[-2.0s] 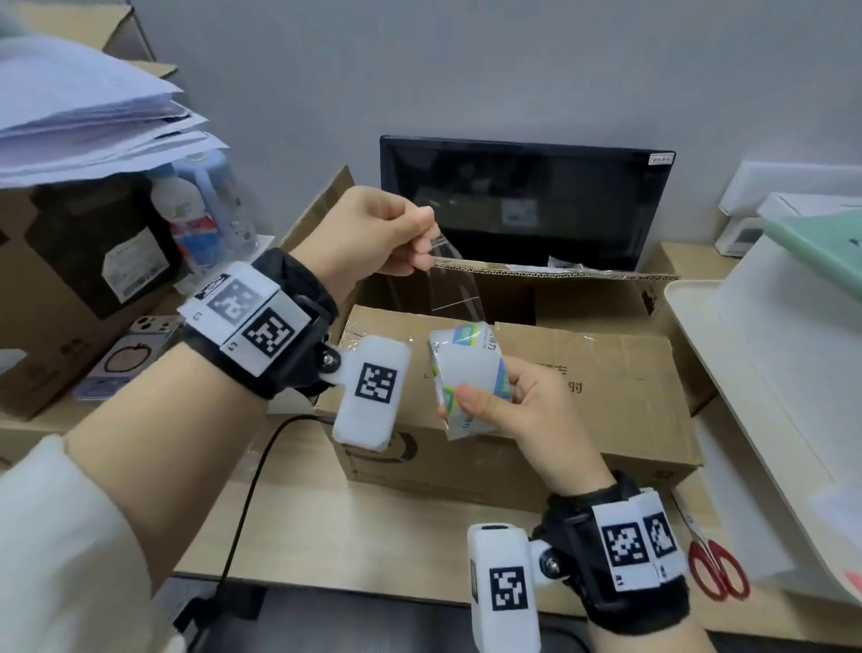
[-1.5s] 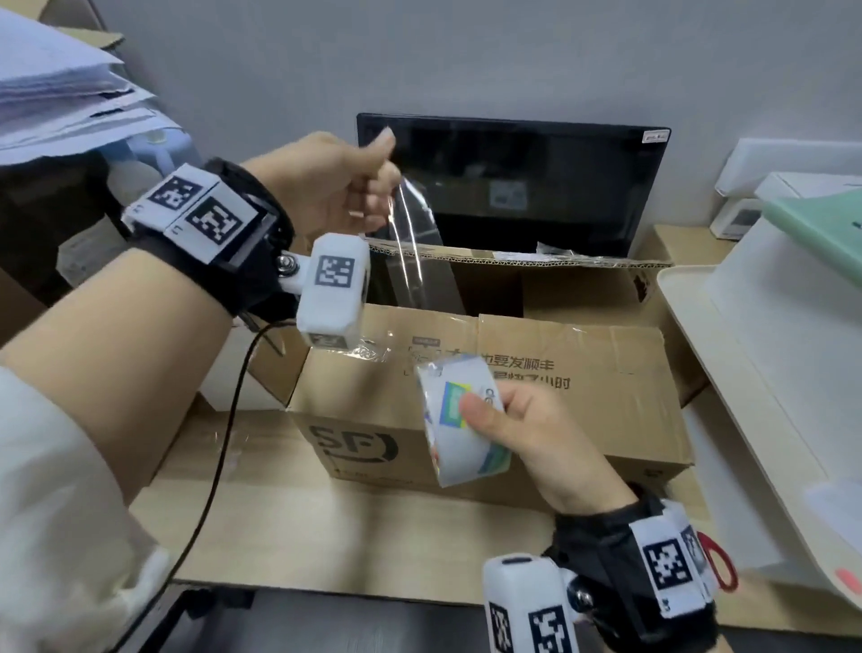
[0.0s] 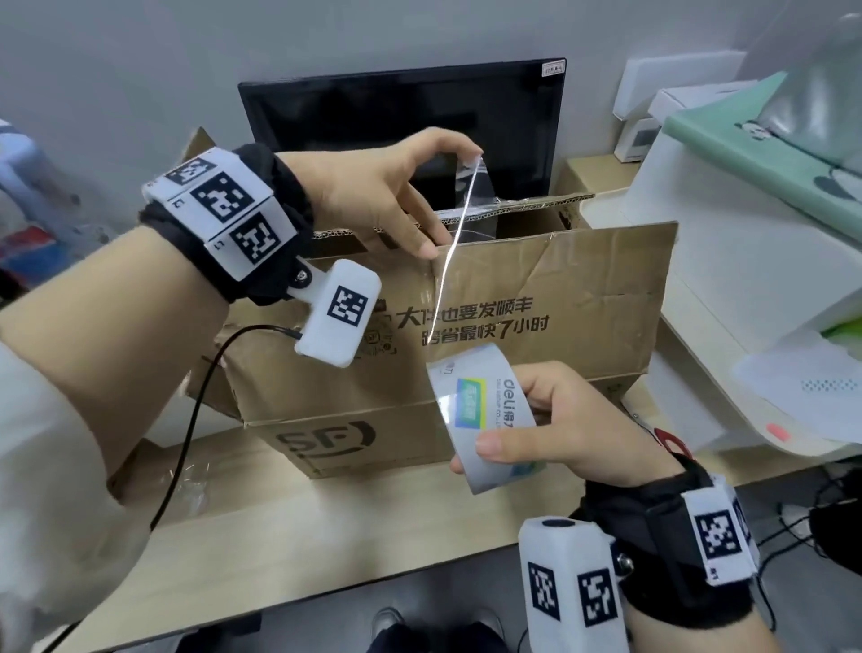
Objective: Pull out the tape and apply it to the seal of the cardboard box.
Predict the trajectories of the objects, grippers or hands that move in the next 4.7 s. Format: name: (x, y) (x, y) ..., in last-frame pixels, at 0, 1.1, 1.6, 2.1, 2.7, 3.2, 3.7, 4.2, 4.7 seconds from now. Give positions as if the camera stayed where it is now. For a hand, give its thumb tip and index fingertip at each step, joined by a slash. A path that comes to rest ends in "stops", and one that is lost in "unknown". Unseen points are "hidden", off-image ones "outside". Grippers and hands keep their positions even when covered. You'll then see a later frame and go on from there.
roll of clear packing tape: (485, 416) outside outside outside outside outside outside outside outside
brown SF cardboard box: (438, 337) (451, 403) (439, 436) (448, 435) (445, 422) (451, 419) (442, 424) (459, 503) (447, 462)
left hand: (432, 262)/(480, 173) (402, 413)/(479, 345) (454, 441)/(452, 452) (472, 432)/(462, 456) (476, 433)/(463, 434) (469, 434)/(464, 421) (466, 437)/(425, 424) outside (449, 559)/(509, 583)
right hand: (475, 445)/(455, 423) outside outside outside outside outside outside outside outside

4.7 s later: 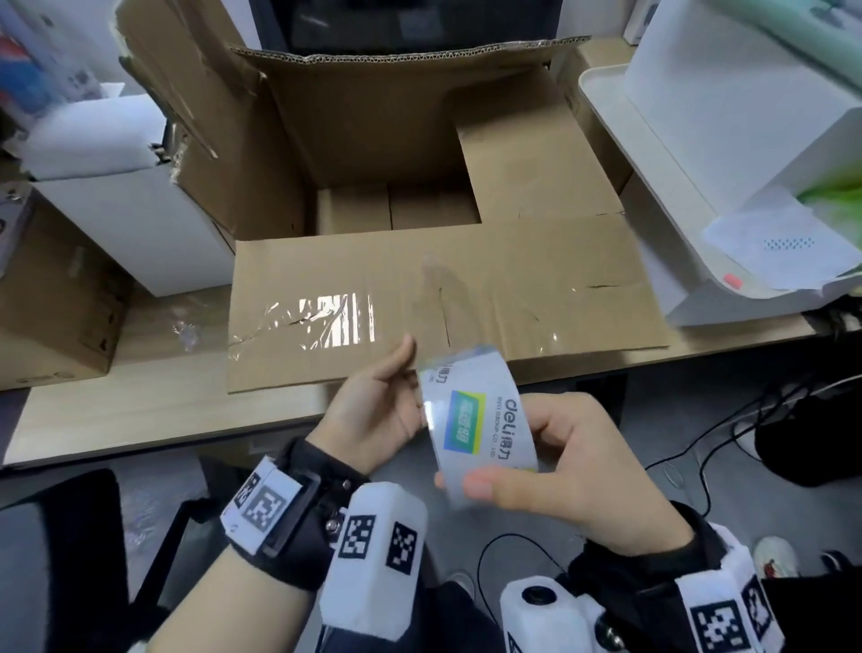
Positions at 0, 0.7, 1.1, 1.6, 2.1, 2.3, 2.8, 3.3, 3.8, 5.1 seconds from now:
roll of clear packing tape: (478, 428) (472, 435) (470, 444) (470, 454) (460, 398) (452, 353) (443, 348) (445, 348) (449, 308) (442, 141)
brown SF cardboard box: (420, 218) (420, 214) (421, 217) (420, 219) (423, 212) (420, 188) (428, 156) (430, 181) (447, 144) (423, 145)
left hand: (419, 333)/(471, 358) (468, 350)/(466, 374) (457, 367)/(466, 369) (440, 377)/(455, 364) (416, 339)/(434, 327) (386, 320)/(395, 289) (333, 286)/(335, 250) (451, 242)/(444, 230) (360, 294)/(442, 218) (389, 126)/(410, 111)
right hand: (463, 484)/(448, 456) (464, 500)/(457, 479) (462, 504)/(453, 484) (460, 513)/(449, 489) (451, 469)/(441, 446) (443, 423)/(429, 402) (431, 410)/(425, 391) (427, 403)/(420, 382) (431, 369)/(429, 360) (441, 108)/(417, 131)

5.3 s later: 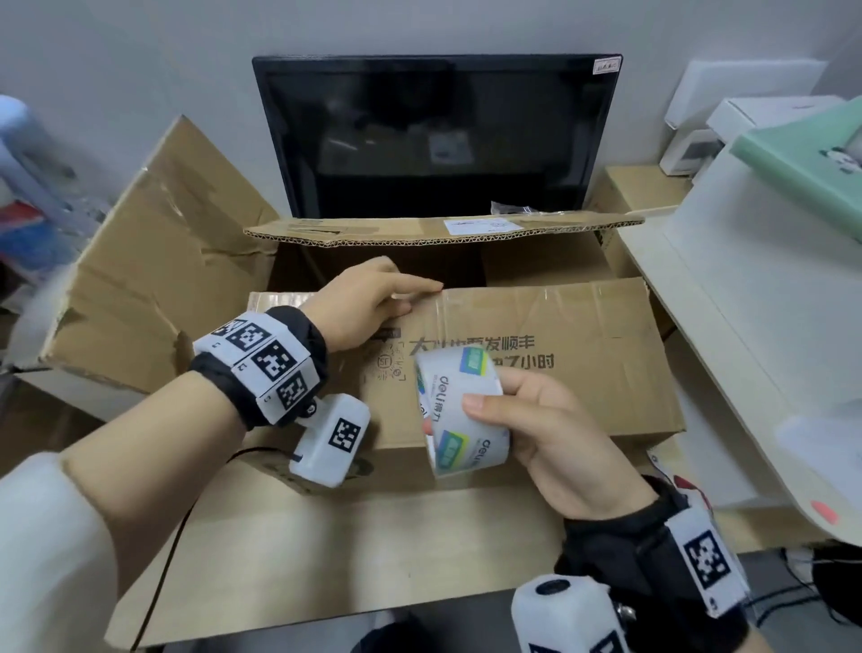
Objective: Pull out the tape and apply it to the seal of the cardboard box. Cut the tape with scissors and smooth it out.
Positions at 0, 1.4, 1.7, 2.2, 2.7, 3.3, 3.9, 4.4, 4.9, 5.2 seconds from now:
roll of clear packing tape: (462, 409) (479, 483) (485, 488) (480, 497) (465, 491) (466, 479) (454, 489) (453, 495) (450, 497) (447, 490)
red-handled scissors: (681, 485) (681, 485) (681, 485) (681, 485) (681, 485) (681, 485) (681, 485) (674, 501) (705, 505) (722, 503)
brown SF cardboard box: (451, 330) (460, 360) (458, 365) (467, 368) stops
left hand: (409, 302)/(442, 278) (406, 436)/(463, 336) (406, 437)/(461, 339) (405, 435)/(457, 391) (450, 385)/(452, 437) (499, 419)/(477, 428) (468, 408)/(493, 459) (466, 410)/(502, 464) (457, 408)/(504, 468) (451, 402)/(488, 452)
right hand: (466, 404)/(433, 385) (465, 462)/(436, 447) (460, 460)/(443, 465) (463, 462)/(440, 448) (436, 454)/(432, 465) (441, 446)/(445, 457) (764, 418)/(751, 429) (687, 538)/(690, 521) (683, 557)/(711, 515) (666, 557)/(704, 502)

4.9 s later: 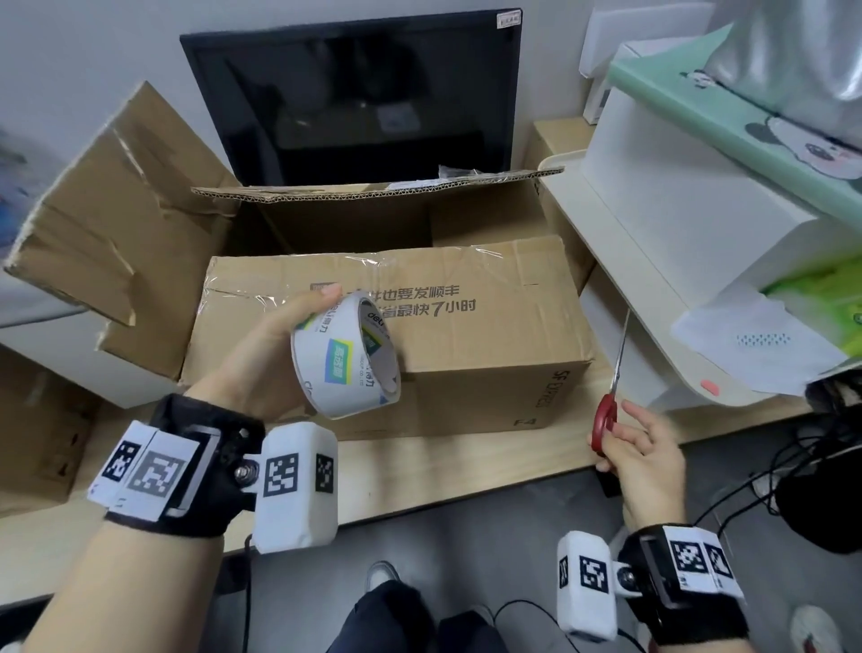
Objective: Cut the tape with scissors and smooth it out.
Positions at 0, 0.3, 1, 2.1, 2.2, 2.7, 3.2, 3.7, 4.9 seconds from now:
roll of clear packing tape: (346, 355) (346, 353) (338, 361) (325, 356) (324, 357) (327, 355) (334, 359) (338, 354) (342, 363)
red-handled scissors: (612, 392) (603, 372) (446, 302) (493, 282) (499, 275) (597, 362) (568, 412) (568, 412) hidden
left hand: (349, 287)/(386, 326) (344, 283)/(376, 319) (332, 294)/(360, 319) (300, 308)/(354, 323) (299, 306)/(353, 314) (302, 305)/(361, 318) (324, 299)/(366, 317) (323, 286)/(372, 309) (334, 304)/(377, 325)
right hand: (596, 438)/(619, 401) (568, 426)/(598, 379) (475, 333)/(470, 289) (527, 295)/(537, 283) (531, 293)/(543, 275) (597, 384)/(601, 383) (619, 329)/(618, 305) (379, 275)/(397, 318) (617, 261)/(613, 266)

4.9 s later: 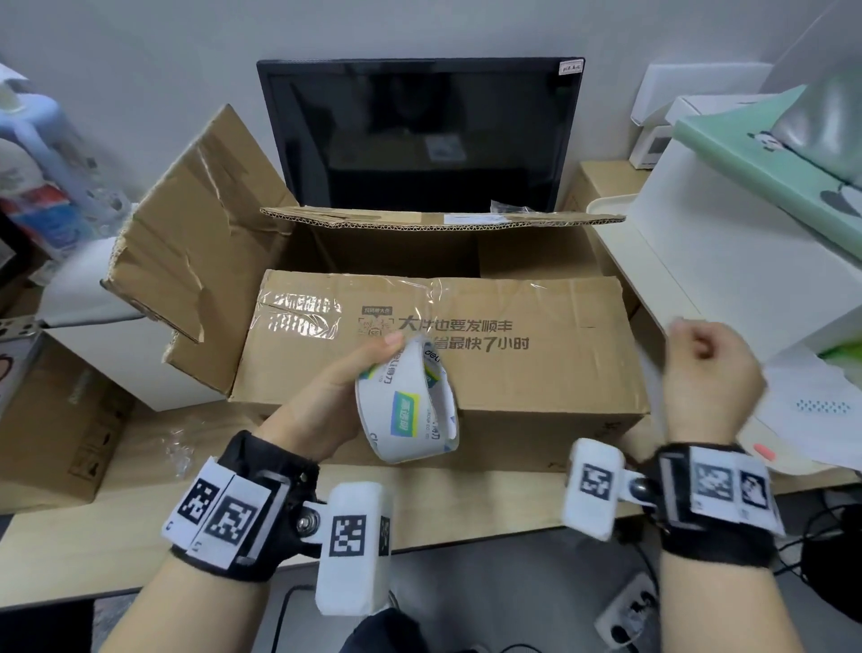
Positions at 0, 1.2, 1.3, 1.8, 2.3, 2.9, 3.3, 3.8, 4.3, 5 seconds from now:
roll of clear packing tape: (407, 401) (423, 422) (420, 425) (406, 437) (405, 437) (407, 439) (408, 434) (414, 439) (414, 440) (396, 439)
red-handled scissors: hidden (678, 392) (699, 370) (575, 346) (531, 347) (538, 344) (587, 333) (647, 437) (627, 473) (627, 473)
left hand: (409, 343)/(441, 363) (433, 379)/(458, 392) (427, 385)/(444, 387) (410, 417)/(426, 382) (405, 418)/(426, 383) (404, 422)/(427, 384) (402, 414)/(426, 382) (415, 421)/(432, 380) (420, 428)/(431, 385) (389, 419)/(422, 380)
right hand: (682, 318)/(674, 321) (635, 450)/(665, 399) (650, 426)/(685, 373) (587, 384)/(579, 330) (577, 315)/(526, 316) (584, 315)/(541, 312) (614, 355)/(589, 318) (634, 416)/(635, 412) (682, 338)/(675, 320) (439, 339)/(442, 353)

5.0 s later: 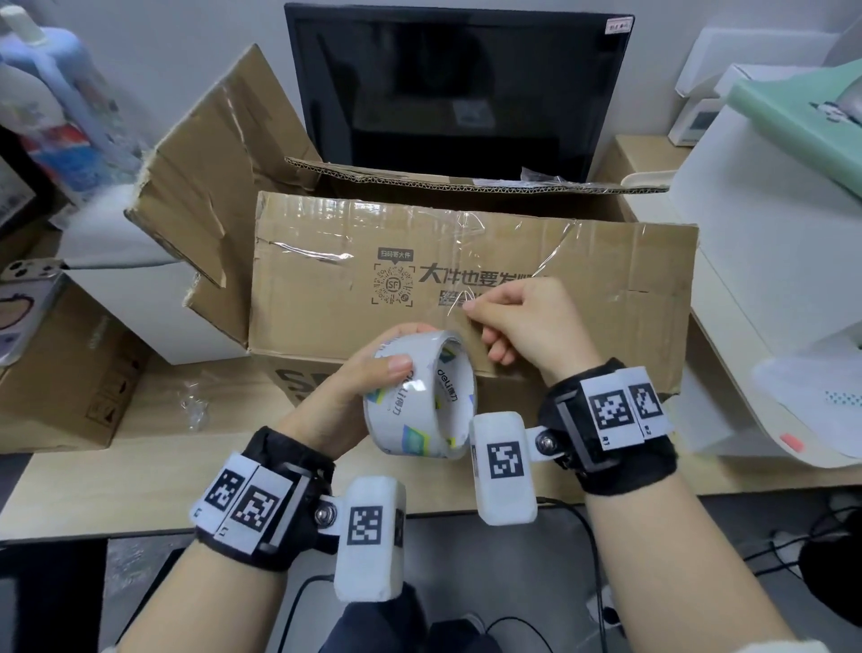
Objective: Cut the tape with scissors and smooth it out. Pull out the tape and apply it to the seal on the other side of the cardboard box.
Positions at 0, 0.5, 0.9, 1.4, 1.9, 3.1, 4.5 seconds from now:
roll of clear packing tape: (419, 396) (397, 406) (387, 403) (383, 403) (378, 402) outside (18, 394)
brown SF cardboard box: (467, 299) (457, 300) (458, 299) (457, 301) (455, 303) (488, 327) (366, 318)
left hand: (415, 372)/(447, 340) (395, 384)/(431, 348) (382, 380)/(421, 344) (374, 381)/(418, 345) (362, 367)/(413, 341) outside/(55, 340) outside/(107, 348)
right hand: (463, 302)/(467, 316) (469, 312)/(462, 314) (464, 302)/(467, 323) (457, 305)/(490, 332) (434, 347)/(435, 290) (236, 389)/(207, 298) (195, 393)/(224, 357)

